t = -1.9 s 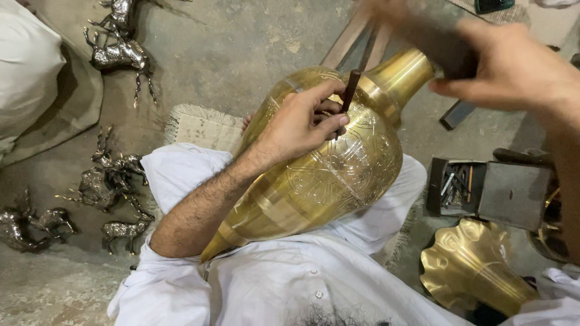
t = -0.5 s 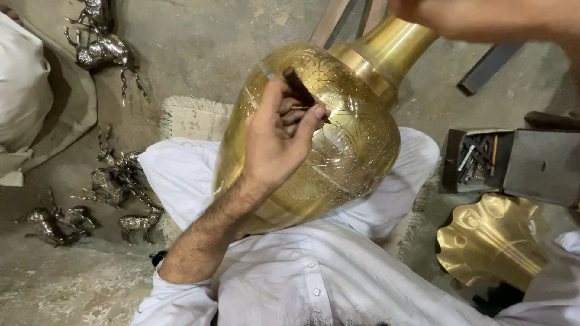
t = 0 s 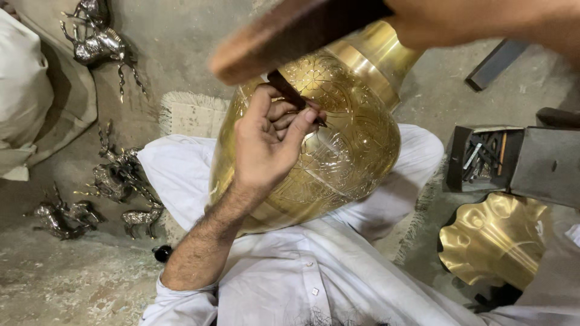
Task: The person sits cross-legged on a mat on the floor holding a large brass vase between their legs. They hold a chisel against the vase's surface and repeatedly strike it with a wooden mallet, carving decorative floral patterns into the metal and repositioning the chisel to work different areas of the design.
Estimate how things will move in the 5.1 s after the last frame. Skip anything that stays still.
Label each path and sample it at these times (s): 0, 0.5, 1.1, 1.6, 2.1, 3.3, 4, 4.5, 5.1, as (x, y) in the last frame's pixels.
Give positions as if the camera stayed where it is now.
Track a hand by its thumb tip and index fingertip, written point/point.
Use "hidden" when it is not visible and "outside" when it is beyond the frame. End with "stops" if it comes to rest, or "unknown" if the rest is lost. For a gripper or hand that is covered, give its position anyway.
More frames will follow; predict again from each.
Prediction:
dark metal chisel: (295, 98) (306, 89) (335, 80) (371, 89) (380, 134) (374, 103) (324, 87) (304, 103) (342, 92)
flat wooden mallet: (308, 29) (337, 15) outside (516, 47) (442, 156) (493, 98) outside (340, 11) (420, 42)
large engraved brass vase: (310, 143) (312, 142) (309, 149) (306, 152) (297, 153) (297, 137) (301, 143) stops
left hand: (307, 113)/(296, 101) (314, 107)/(309, 81) (332, 104)/(335, 71) (354, 115)/(377, 76) (355, 143)/(393, 130) (352, 122)/(384, 97) (323, 107)/(326, 81) (312, 117)/(304, 99) (336, 112)/(343, 83)

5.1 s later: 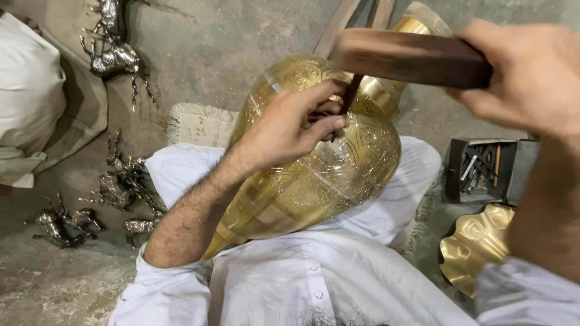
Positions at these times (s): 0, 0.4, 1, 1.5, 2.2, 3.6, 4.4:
dark metal chisel: (347, 102) (359, 108) (368, 114) (367, 111) (355, 96) (356, 99) (359, 103)
flat wooden mallet: (417, 60) (426, 88) (441, 105) (454, 108) (425, 162) (458, 48) (480, 81)
left hand: (342, 121)/(348, 95) (351, 128)/(365, 98) (352, 133)/(372, 101) (350, 124)/(375, 97) (344, 115)/(362, 84) (347, 122)/(363, 88) (347, 123)/(368, 92)
right hand: (442, 84)/(458, 48) (427, 114)/(450, 98) (432, 123)/(449, 113) (428, 134)/(449, 118) (390, 173)/(397, 162) (441, 102)/(460, 74) (468, 129)/(495, 119)

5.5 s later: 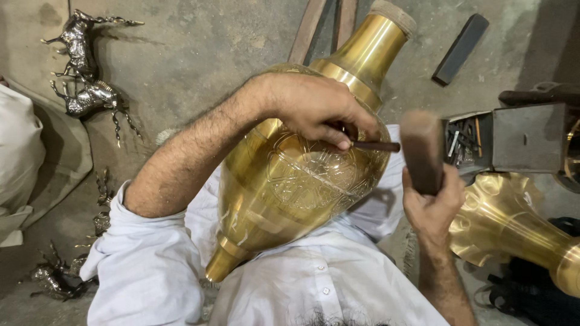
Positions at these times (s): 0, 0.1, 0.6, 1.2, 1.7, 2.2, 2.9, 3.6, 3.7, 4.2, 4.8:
dark metal chisel: (370, 146) (369, 150) (324, 95) (322, 93) (295, 107) (279, 128) (352, 101) (349, 100) (333, 99) (303, 113) (364, 104)
flat wooden mallet: (423, 154) (477, 176) (395, 106) (423, 28) (335, 42) (337, 56) (398, 129) (446, 42) (416, 55) (331, 19) (463, 62)
left hand: (347, 155)/(381, 143) (344, 158)/(378, 148) (320, 116)/(325, 88) (319, 114)/(321, 88) (304, 121)/(295, 106) (288, 135)/(276, 127) (344, 121)/(356, 88) (342, 122)/(350, 93) (332, 119)/(335, 95) (314, 126)/(301, 115) (347, 127)/(363, 100)
right hand: (409, 169)/(425, 166) (412, 175)/(432, 168) (409, 142)/(427, 132) (413, 76)/(429, 43) (401, 44)/(391, 14) (453, 47)/(432, 25) (400, 165)/(413, 143) (445, 98)/(460, 61) (449, 84)/(463, 49) (410, 46)/(403, 23) (437, 121)/(461, 103)

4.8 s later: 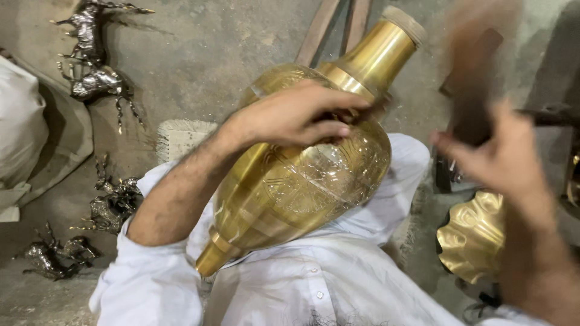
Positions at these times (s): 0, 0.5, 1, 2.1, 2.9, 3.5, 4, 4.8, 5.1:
dark metal chisel: (367, 112) (351, 110) (356, 113) (306, 100) (310, 100) (356, 123) (358, 132) (171, 176) (169, 188)
flat wooden mallet: (474, 77) (413, 147) (455, 107) (371, 10) (357, 16) (495, 117) (436, 151) (358, 224) (358, 224)
left hand: (348, 134)/(367, 108) (337, 130)/(359, 105) (336, 130)/(359, 109) (308, 118)/(303, 102) (309, 120)/(310, 98) (332, 138)/(363, 120) (333, 140)/(368, 126) (180, 168)/(170, 158) (178, 181)/(167, 170)
right hand: (442, 135)/(468, 119) (401, 176)/(420, 155) (437, 142)/(456, 122) (417, 63)/(412, 22) (410, 69)/(401, 17) (424, 163)/(450, 153) (421, 177)/(447, 166) (355, 282)/(357, 278) outside

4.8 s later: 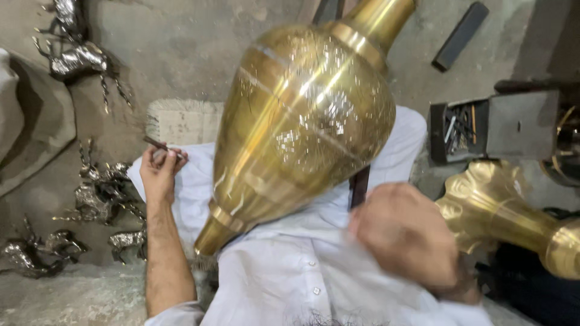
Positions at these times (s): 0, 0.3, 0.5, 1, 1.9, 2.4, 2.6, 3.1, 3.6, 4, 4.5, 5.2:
dark metal chisel: (165, 149) (164, 160) (158, 165) (146, 155) (334, 48) (332, 47) (334, 50) (338, 51) (348, 51) (351, 54) (352, 58) (344, 51)
flat wooden mallet: (360, 186) (360, 186) (360, 186) (356, 179) (416, 94) outside outside outside outside (416, 24) (435, 26) (458, 2)
left hand: (174, 140)/(164, 130) (174, 152)/(161, 141) (170, 157)/(154, 149) (165, 155)/(148, 143) (335, 66)/(337, 31) (334, 70)/(334, 31) (334, 72)/(334, 33) (336, 72)/(339, 34) (342, 73)/(353, 42) (342, 75)/(358, 37) (344, 80)/(359, 40) (340, 73)/(350, 30)
right hand: (368, 226)/(370, 221) (359, 296)/(366, 286) (382, 242)/(389, 232) (336, 193)/(364, 181) (424, 135)/(442, 93) (453, 45)/outside (457, 26)/outside (449, 37)/outside (440, 62)/outside (429, 64)/(461, 5) (432, 75)/(459, 18) (445, 44)/outside

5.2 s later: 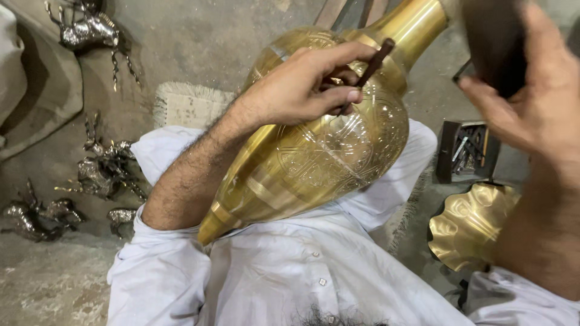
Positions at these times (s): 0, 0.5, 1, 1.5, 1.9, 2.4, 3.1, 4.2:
dark metal chisel: (366, 74) (355, 74) (347, 71) (340, 64) (363, 69) (364, 75) (348, 79) (153, 128)
flat wooden mallet: (494, 41) (430, 32) (425, 7) (514, 27) (432, 66) (462, 11) outside (411, 160)
left hand: (358, 96)/(376, 54) (350, 93)/(357, 60) (344, 94)/(352, 56) (336, 87)/(344, 49) (355, 91)/(367, 55) (354, 100)/(364, 62) (345, 100)/(351, 64) (179, 127)/(156, 112)
right hand: (472, 79)/(509, 21) (471, 66)/outside (468, 43)/outside (496, 70)/(538, 8) (453, 90)/(476, 62) (446, 61)/(475, 36) (468, 51)/(483, 16) (386, 153)/(392, 155)

